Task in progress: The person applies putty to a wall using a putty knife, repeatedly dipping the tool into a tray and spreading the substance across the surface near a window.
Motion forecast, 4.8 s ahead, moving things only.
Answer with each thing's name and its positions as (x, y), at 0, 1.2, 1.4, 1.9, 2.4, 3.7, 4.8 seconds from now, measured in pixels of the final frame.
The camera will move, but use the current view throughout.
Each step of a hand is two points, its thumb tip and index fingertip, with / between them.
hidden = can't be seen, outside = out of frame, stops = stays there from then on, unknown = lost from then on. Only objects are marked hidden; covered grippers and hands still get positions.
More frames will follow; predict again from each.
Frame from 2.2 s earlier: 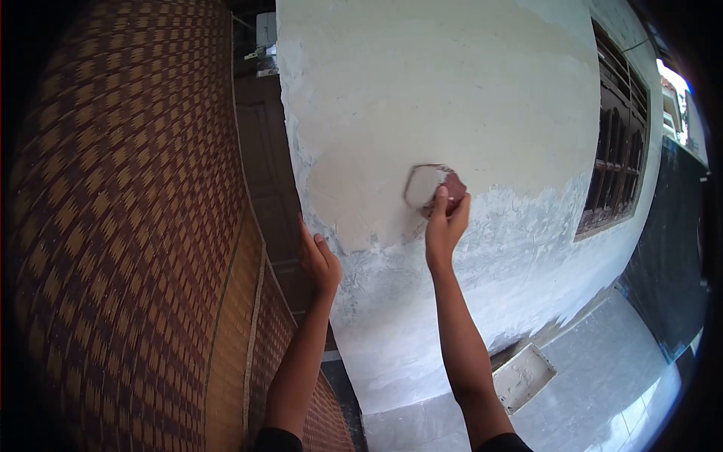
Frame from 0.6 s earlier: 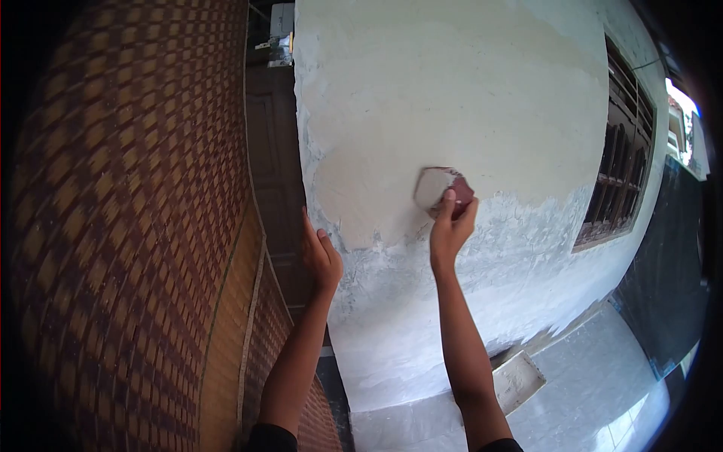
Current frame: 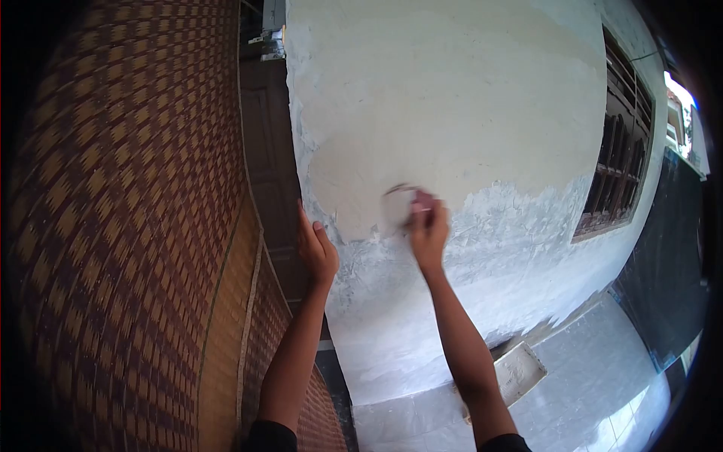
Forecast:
red plastic putty knife: (410, 208) (432, 213) (385, 209) (462, 184) (450, 169) (468, 179) (497, 182)
right hand: (418, 206)/(423, 202) (438, 213)/(438, 210) (396, 206)/(401, 203) (471, 185)/(471, 181) (458, 168)/(458, 165) (476, 177)/(477, 176) (506, 179)/(504, 179)

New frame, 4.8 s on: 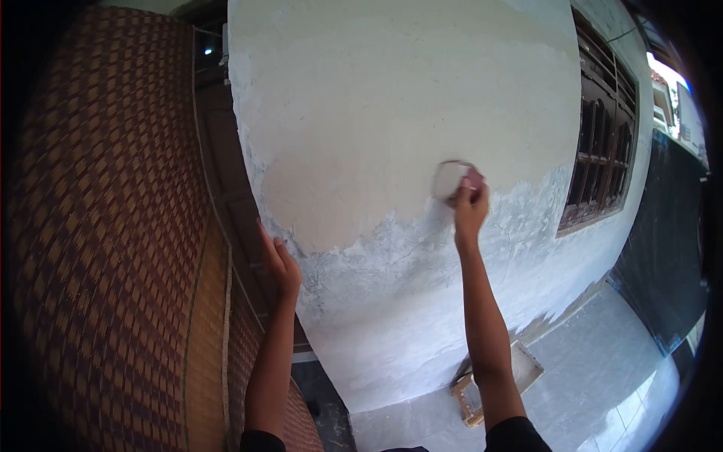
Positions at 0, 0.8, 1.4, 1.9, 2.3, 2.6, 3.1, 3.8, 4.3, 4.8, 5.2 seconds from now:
red plastic putty knife: (459, 183) (453, 184) (457, 187) (436, 192) (440, 189) (462, 182) (468, 176) (309, 230) (349, 204) (354, 196) (340, 225)
right hand: (466, 179)/(466, 179) (463, 181)/(463, 182) (466, 184)/(467, 183) (446, 191)/(447, 187) (458, 184)/(460, 181) (473, 179)/(473, 175) (477, 175)/(476, 173) (317, 231)/(325, 223) (355, 203)/(359, 200) (366, 194)/(372, 190) (353, 223)/(358, 218)

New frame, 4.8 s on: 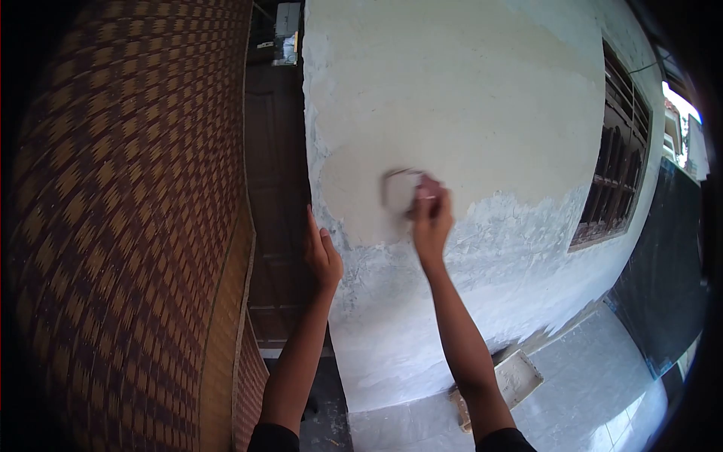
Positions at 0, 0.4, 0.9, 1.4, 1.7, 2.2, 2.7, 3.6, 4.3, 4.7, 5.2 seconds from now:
red plastic putty knife: (409, 192) (392, 219) (384, 215) (388, 202) (496, 200) (509, 209) (518, 258) (550, 330) (529, 387) (520, 379) (512, 379)
left hand: (323, 230)/(310, 208) (323, 231)/(310, 210) (323, 231)/(311, 210) (322, 230)/(308, 209) (322, 229)/(307, 209) (313, 233)/(300, 213) (341, 258)/(320, 237) (505, 321)/(507, 313) (494, 399)/(490, 395) (487, 407)/(481, 404) (485, 405)/(480, 402)
right hand: (422, 192)/(425, 189) (405, 219)/(408, 214) (397, 215)/(400, 208) (405, 201)/(409, 194) (504, 199)/(499, 197) (517, 208)/(514, 208) (527, 256)/(523, 253) (558, 328)/(555, 323) (533, 384)/(533, 383) (522, 377)/(522, 377) (515, 378)/(515, 378)

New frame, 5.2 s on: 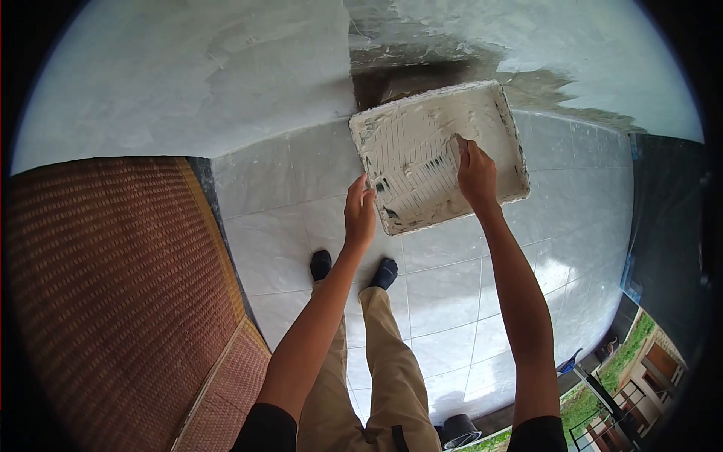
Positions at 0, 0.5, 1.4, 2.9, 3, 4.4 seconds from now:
red plastic putty knife: (459, 150) (409, 165) (392, 183) hidden hidden hidden
right hand: (465, 151)/(465, 149) (417, 167)/(416, 164) (399, 176)/(400, 171) unknown

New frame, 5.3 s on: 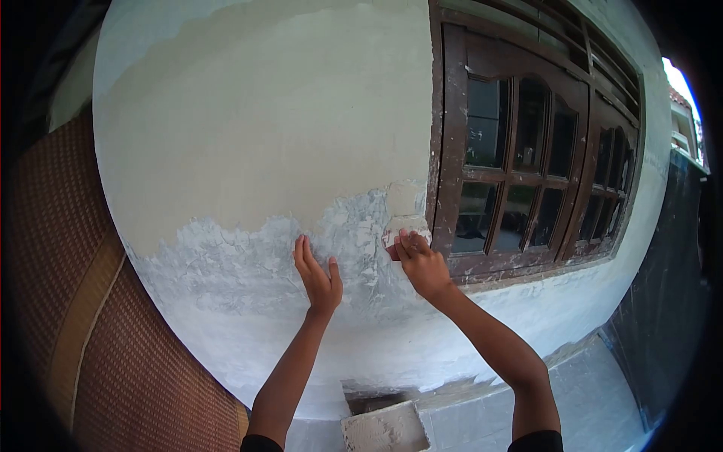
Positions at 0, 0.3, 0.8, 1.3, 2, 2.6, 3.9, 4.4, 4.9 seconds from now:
red plastic putty knife: (404, 238) (411, 250) (420, 217) (416, 197) (428, 197) (432, 197) (429, 205) (455, 203) (434, 212)
right hand: (408, 255)/(399, 238) (411, 271)/(406, 255) (422, 220)/(426, 216) (416, 193)/(425, 191) (434, 192)/(440, 185) (439, 189)/(440, 182) (436, 197)/(436, 193) (457, 197)/(456, 195) (441, 204)/(442, 201)

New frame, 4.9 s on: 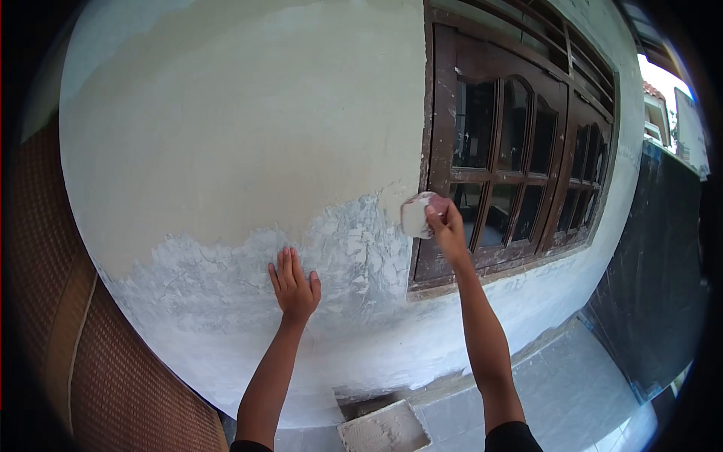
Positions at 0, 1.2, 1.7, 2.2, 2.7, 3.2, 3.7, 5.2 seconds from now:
red plastic putty knife: (424, 215) (414, 194) (433, 188) (441, 186) (444, 191) (440, 197) (424, 201) (441, 201)
right hand: (431, 207)/(431, 203) (430, 184)/(432, 180) (436, 181)/(438, 177) (447, 176)/(441, 172) (448, 184)/(446, 181) (445, 189)/(441, 185) (436, 194)/(434, 190) (442, 192)/(441, 190)

